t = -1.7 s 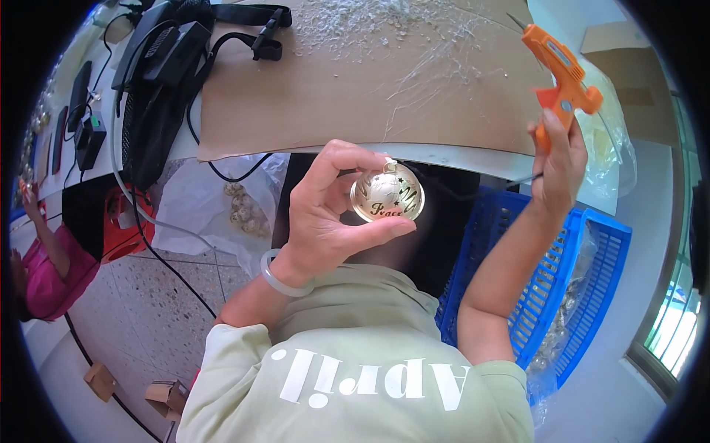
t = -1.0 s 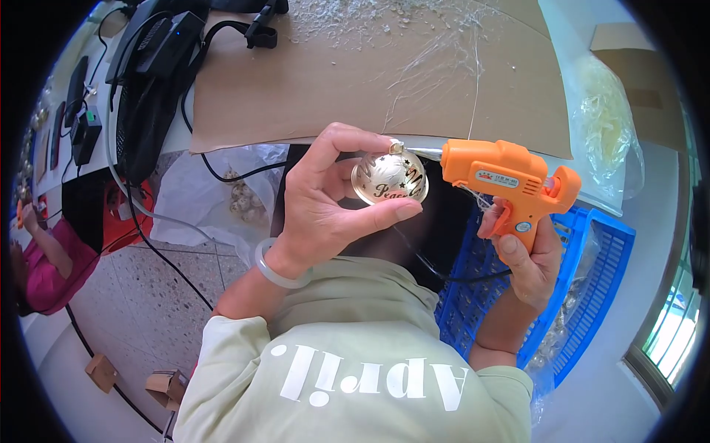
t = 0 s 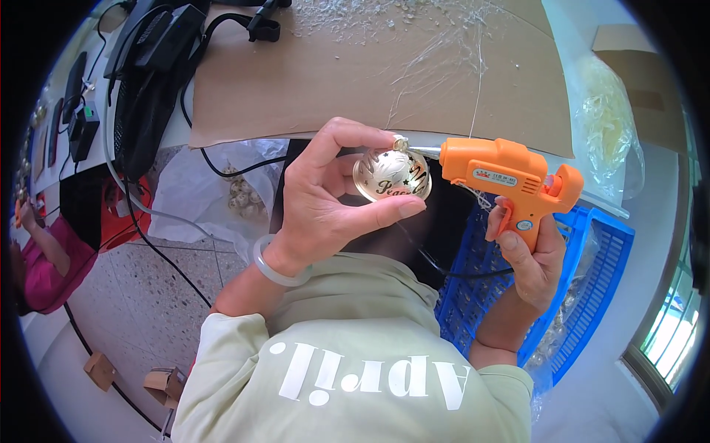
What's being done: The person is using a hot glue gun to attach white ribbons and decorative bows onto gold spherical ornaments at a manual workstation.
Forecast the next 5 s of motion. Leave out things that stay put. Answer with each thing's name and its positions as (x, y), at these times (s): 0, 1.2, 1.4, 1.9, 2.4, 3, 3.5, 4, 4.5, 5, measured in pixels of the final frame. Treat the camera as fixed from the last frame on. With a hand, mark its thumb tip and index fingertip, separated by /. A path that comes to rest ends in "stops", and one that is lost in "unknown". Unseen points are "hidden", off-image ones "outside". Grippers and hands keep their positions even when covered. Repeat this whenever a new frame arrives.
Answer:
orange hot glue gun: (511, 179) (545, 78) stops
gold ball ornament: (392, 176) (411, 195) (409, 201) (412, 201) (407, 199) (406, 198) (408, 197) (405, 198) (422, 201) (409, 211)
sheer white ribbon bow: hidden hidden hidden hidden hidden hidden hidden hidden (531, 215) (428, 203)
left hand: (412, 207)/(392, 142) (415, 228)/(406, 165) (413, 233)/(407, 171) (416, 234)/(411, 173) (411, 229)/(405, 173) (412, 227)/(405, 171) (412, 227)/(406, 171) (411, 228)/(404, 170) (429, 236)/(429, 174) (426, 249)/(420, 189)
right hand: (506, 234)/(507, 191) (601, 143)/(601, 138) (598, 144)/(597, 143) (622, 151)/(618, 145) (609, 138)/(604, 135) (604, 141)/(602, 130) (591, 134)/(589, 121) (600, 133)/(602, 129) (541, 215)/(546, 200) (438, 214)/(450, 203)

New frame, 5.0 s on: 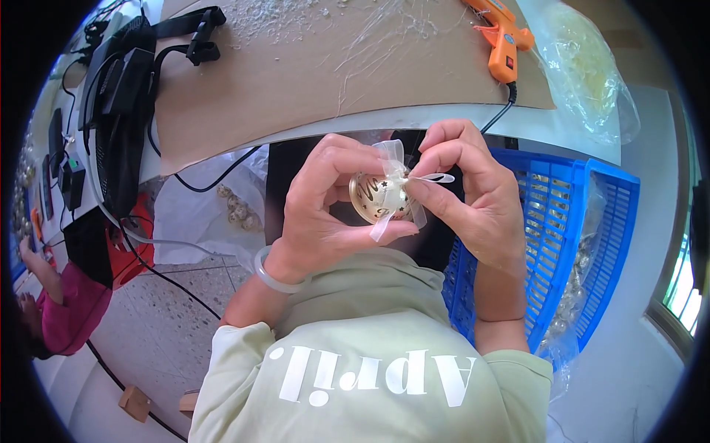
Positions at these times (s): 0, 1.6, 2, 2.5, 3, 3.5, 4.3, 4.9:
gold ball ornament: (380, 195) (381, 196) (381, 197) (379, 199) (376, 201) (323, 202) hidden hidden
sheer white ribbon bow: (399, 183) (395, 172) (395, 176) (392, 177) (390, 180) (321, 178) hidden hidden
left hand: (407, 231)/(387, 170) (408, 229)/(388, 168) (405, 227)/(385, 171) (404, 229)/(385, 174) (401, 233)/(379, 176) (332, 226)/(305, 183) (216, 226)/(204, 216) (267, 222)/(263, 199)
right hand: (413, 193)/(422, 178) (422, 201)/(404, 182) (426, 204)/(407, 185) (427, 204)/(405, 186) (431, 206)/(405, 189) (491, 219)/(502, 199) (564, 245)/(575, 243) (541, 245)/(547, 230)

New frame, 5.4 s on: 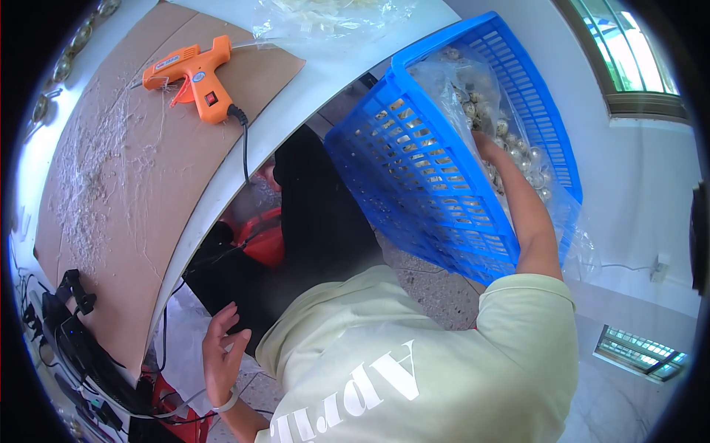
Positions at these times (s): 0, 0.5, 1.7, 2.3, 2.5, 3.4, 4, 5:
gold ball ornament: hidden (507, 113) (209, 290) (204, 286) (206, 292) (250, 296) (231, 310) (240, 318)
left hand: (247, 333)/(233, 309) (264, 316)/(257, 287) (227, 297)/(190, 254) (200, 293)/(182, 264) (199, 296)/(186, 266) (282, 299)/(245, 263) (271, 323)/(232, 273) (254, 338)/(234, 281)
right hand: (462, 138)/(461, 130) (508, 115)/(503, 102) (232, 229)/(217, 214) (277, 275)/(236, 239) (282, 306)/(224, 241) (277, 264)/(280, 235) (199, 230)/(191, 209) (191, 237)/(181, 201)

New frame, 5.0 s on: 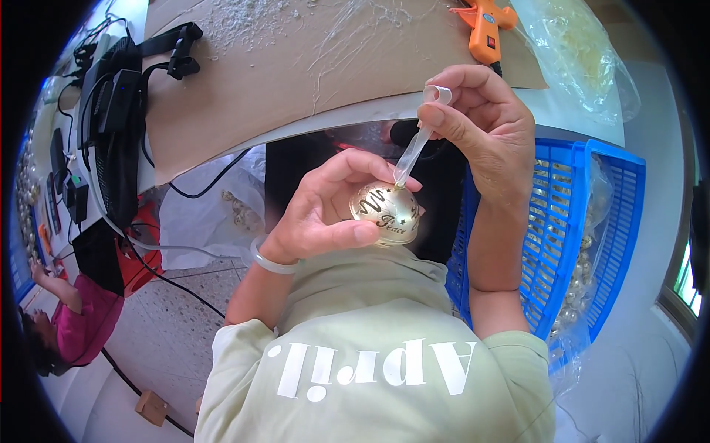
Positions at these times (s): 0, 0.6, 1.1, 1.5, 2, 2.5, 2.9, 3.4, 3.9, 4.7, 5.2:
orange hot glue gun: (487, 16) (487, 16) (487, 16) outside (483, 135) (466, 140) (467, 141) (473, 139) (490, 145) (485, 4) (485, 4)
gold ball ornament: (385, 214) (392, 231) (357, 210) (342, 186) (329, 178) (332, 184) (334, 186) (332, 187) (339, 181) (342, 189) (350, 190)
left hand: (374, 242)/(392, 178) (400, 276)/(402, 202) (357, 259)/(361, 167) (333, 208)/(347, 135) (307, 205)/(338, 133) (323, 216)/(336, 138) (323, 220)/(336, 140) (324, 225)/(335, 141) (324, 224)/(339, 140) (326, 220)/(340, 151) (338, 218)/(349, 154)
right hand: (424, 110)/(434, 79) (380, 119)/(380, 107) (464, 47)/(483, 50) (497, 27)/(504, 25) (503, 196)/(479, 149) (485, 194)/(464, 154) (487, 195)/(467, 161) (489, 194)/(472, 159) (512, 195)/(487, 157) (587, 60)/(583, 58) (571, 60)/(566, 48)

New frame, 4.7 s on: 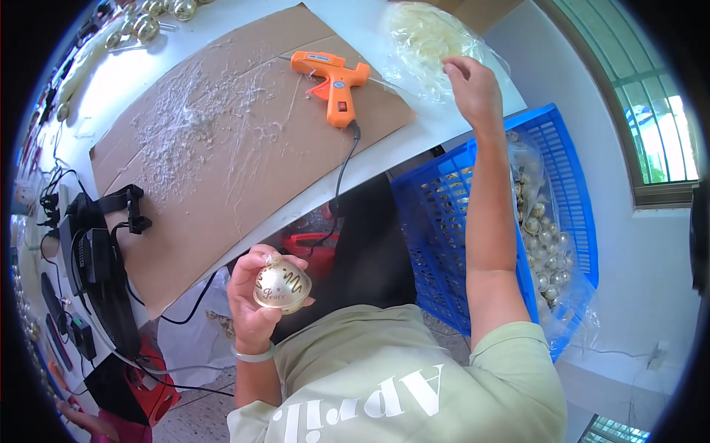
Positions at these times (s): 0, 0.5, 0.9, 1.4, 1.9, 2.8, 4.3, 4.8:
gold ball ornament: (282, 286) (288, 285) (293, 285) (291, 281) (288, 288) (293, 295) (296, 297) (299, 298)
sheer white ribbon bow: hidden hidden hidden hidden (461, 39) (294, 274) (296, 276) (299, 278)
left hand: (278, 312)/(272, 258) (285, 308)/(279, 258) (294, 310)/(283, 258) (292, 305)/(282, 254) (288, 305)/(278, 257) (298, 330)/(283, 269) (303, 332)/(288, 276) (307, 332)/(292, 275)
right hand: (444, 62)/(443, 62) (437, 68)/(429, 61) (432, 84)/(424, 77) (441, 56)/(441, 53) (458, 49)/(457, 41) (305, 277)/(304, 265) (327, 278)/(306, 277) (327, 277)/(304, 279)

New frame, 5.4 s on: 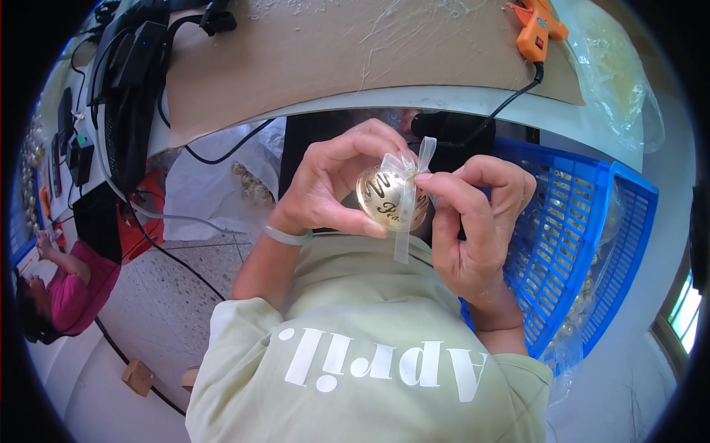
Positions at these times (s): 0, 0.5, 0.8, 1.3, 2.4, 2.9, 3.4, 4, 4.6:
gold ball ornament: (392, 197) (387, 202) (357, 206) (224, 207) hidden hidden hidden hidden hidden
sheer white ribbon bow: (412, 177) (409, 183) (374, 185) (236, 199) hidden hidden hidden hidden hidden
gold ball ornament: hidden hidden hidden hidden (606, 237) (451, 170) (406, 169) (423, 190) (422, 195)
left hand: (380, 239)/(403, 164) (380, 246)/(397, 175) (352, 248)/(362, 175) (225, 217)/(216, 186) (363, 205)/(376, 182) (460, 208)/(463, 132) (414, 183)/(418, 128) (421, 216)/(431, 143) (427, 225)/(440, 150)
right hand: (451, 197)/(427, 180) (442, 207)/(419, 185) (429, 206)/(422, 181) (611, 238)/(617, 227) (592, 238)/(611, 235) (471, 210)/(498, 160) (508, 173)/(498, 158) (532, 155)/(518, 148) (521, 152)/(514, 136)

